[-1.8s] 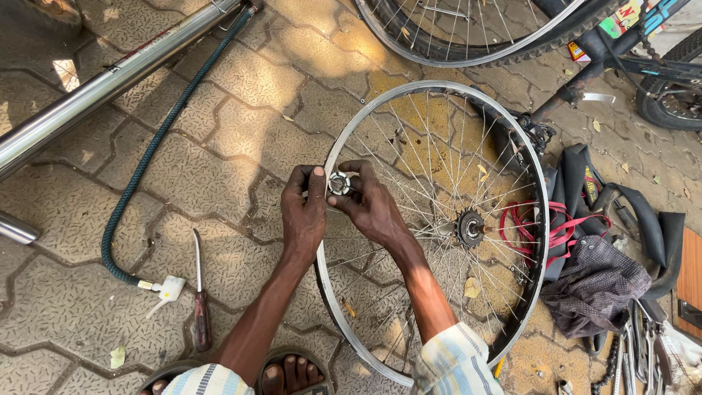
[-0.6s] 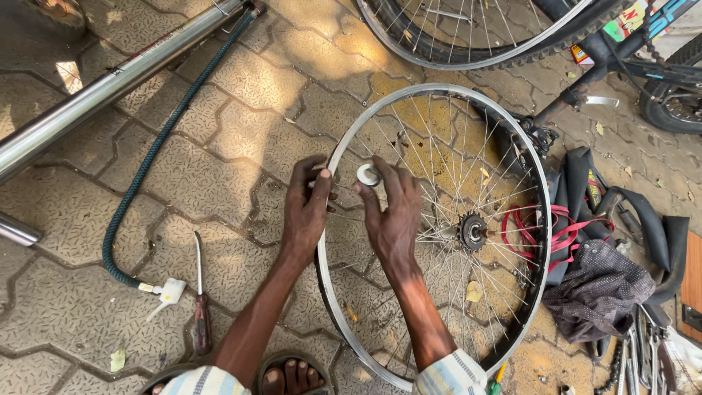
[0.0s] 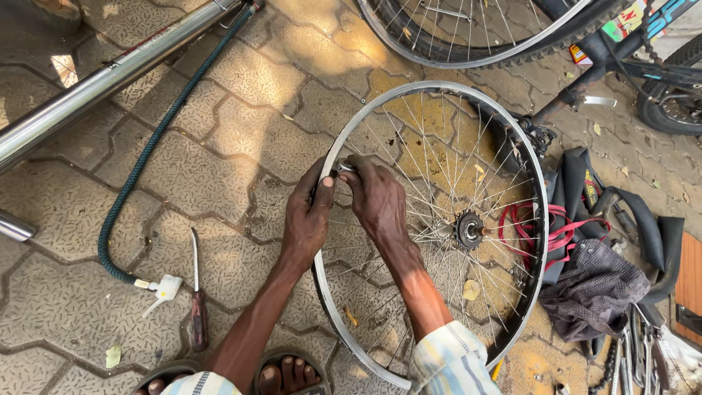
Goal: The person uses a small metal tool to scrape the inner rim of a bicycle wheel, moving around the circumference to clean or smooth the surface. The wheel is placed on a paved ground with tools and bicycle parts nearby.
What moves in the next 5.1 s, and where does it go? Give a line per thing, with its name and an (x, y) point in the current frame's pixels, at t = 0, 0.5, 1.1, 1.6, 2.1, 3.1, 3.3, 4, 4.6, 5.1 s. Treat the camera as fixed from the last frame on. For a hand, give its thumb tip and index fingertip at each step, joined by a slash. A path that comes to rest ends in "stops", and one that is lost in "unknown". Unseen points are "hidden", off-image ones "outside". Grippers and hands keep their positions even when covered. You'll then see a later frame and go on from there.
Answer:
small round metal spoke wrench: (346, 168) (328, 167) (330, 166) stops
left hand: (330, 179)/(330, 159) (317, 175)/(320, 152) (322, 169)/(326, 152) (319, 168)/(323, 153) (317, 170)/(324, 154) (316, 169)/(318, 153) (317, 167)/(321, 150) (307, 163)/(322, 157) stops
right hand: (344, 175)/(352, 161) (340, 152)/(339, 161) (328, 164)/(330, 151) (329, 171)/(338, 154) (345, 167)/(342, 169) (335, 151)/(338, 155) (326, 182)/(335, 156) (330, 175)/(342, 158) (339, 153)/(340, 156) (349, 155)/(349, 155)

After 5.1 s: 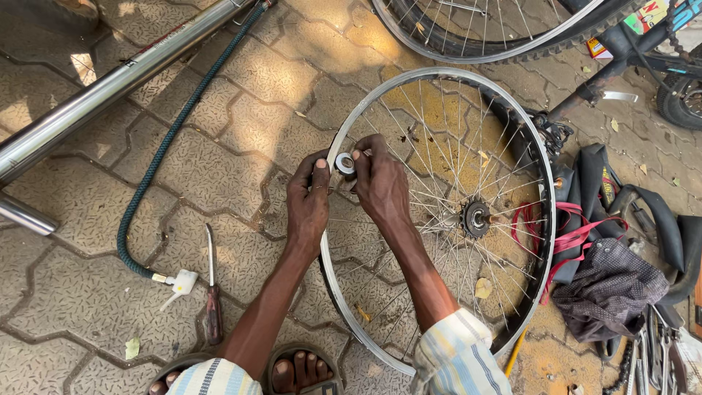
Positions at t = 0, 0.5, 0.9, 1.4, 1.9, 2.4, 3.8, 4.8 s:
right hand: (361, 152)/(360, 152) (359, 155)/(361, 152) (356, 164)/(361, 154) (355, 158)/(362, 151) (354, 157)/(357, 153) (349, 155)/(352, 157) (353, 159)/(356, 159) (340, 172)/(350, 143)

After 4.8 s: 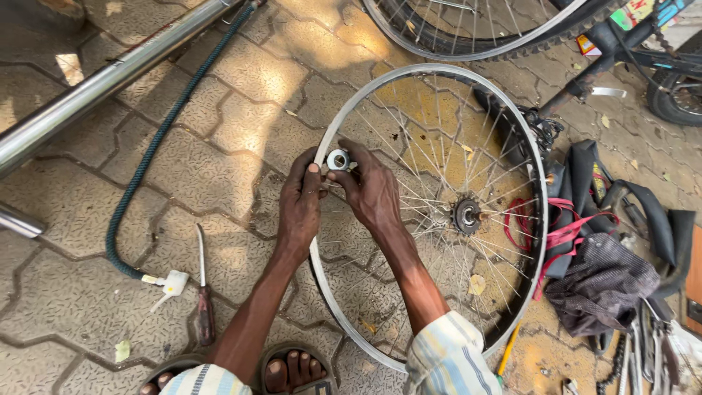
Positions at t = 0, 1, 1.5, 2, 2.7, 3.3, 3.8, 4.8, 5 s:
right hand: (332, 171)/(341, 141) (335, 170)/(333, 155) (337, 166)/(335, 151) (341, 165)/(339, 168) (335, 168)/(336, 164) (340, 169)/(339, 169) (339, 166)/(337, 166) (340, 168)/(341, 163) (336, 168)/(339, 171)

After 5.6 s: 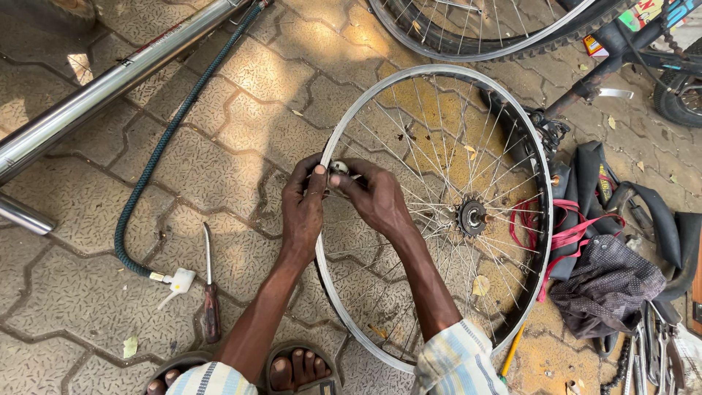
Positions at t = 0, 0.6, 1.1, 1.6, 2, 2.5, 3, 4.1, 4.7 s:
small round metal spoke wrench: (339, 169) (337, 170) (335, 171) (336, 172) (357, 169) (344, 162) stops
left hand: (322, 169)/(329, 160) (313, 165)/(328, 163) (314, 166)/(328, 164) (314, 167)/(329, 164) (313, 166)/(324, 175) (323, 165)/(329, 149) (325, 171)/(328, 152) (339, 171)/(335, 149) (331, 165)/(336, 147)
right hand: (336, 178)/(340, 160) (336, 174)/(340, 162) (340, 169)/(345, 171) (340, 169)/(342, 166) (356, 173)/(361, 159) (341, 173)/(350, 146) (340, 172)/(353, 153) (352, 151)/(354, 151) (358, 173)/(350, 146)

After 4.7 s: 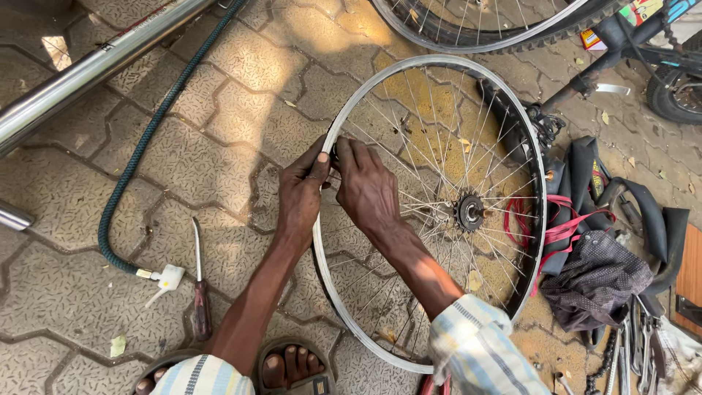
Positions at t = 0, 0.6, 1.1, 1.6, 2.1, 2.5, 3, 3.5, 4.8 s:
left hand: (325, 158)/(330, 139) (332, 164)/(313, 145) (329, 163)/(324, 146) stops
right hand: (352, 167)/(345, 139) (349, 139)/(346, 150) (350, 143)/(345, 156) (346, 142)/(343, 151) (350, 143)/(345, 152) (349, 147)/(346, 156) (354, 151)/(349, 152) (352, 152)/(354, 175) (345, 160)/(342, 154)

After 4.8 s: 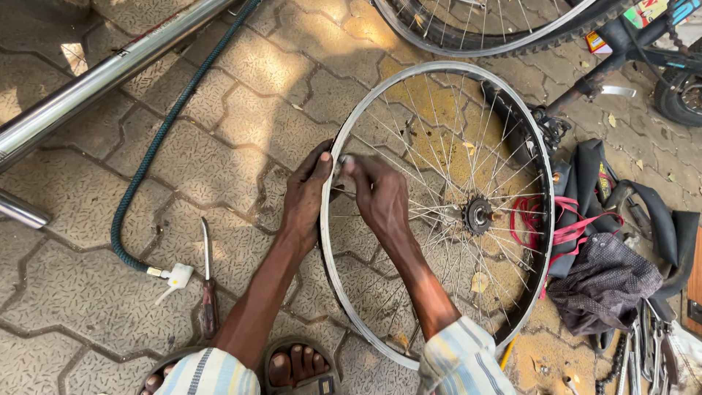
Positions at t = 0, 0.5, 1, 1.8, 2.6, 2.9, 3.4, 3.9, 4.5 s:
right hand: (351, 162)/(347, 156) (355, 161)/(350, 169) (356, 159)/(353, 157) (336, 185)/(347, 166) (337, 186)/(348, 155) (357, 151)/(353, 155) (346, 171)/(348, 158) (341, 181)/(348, 158) (349, 169)/(353, 156)

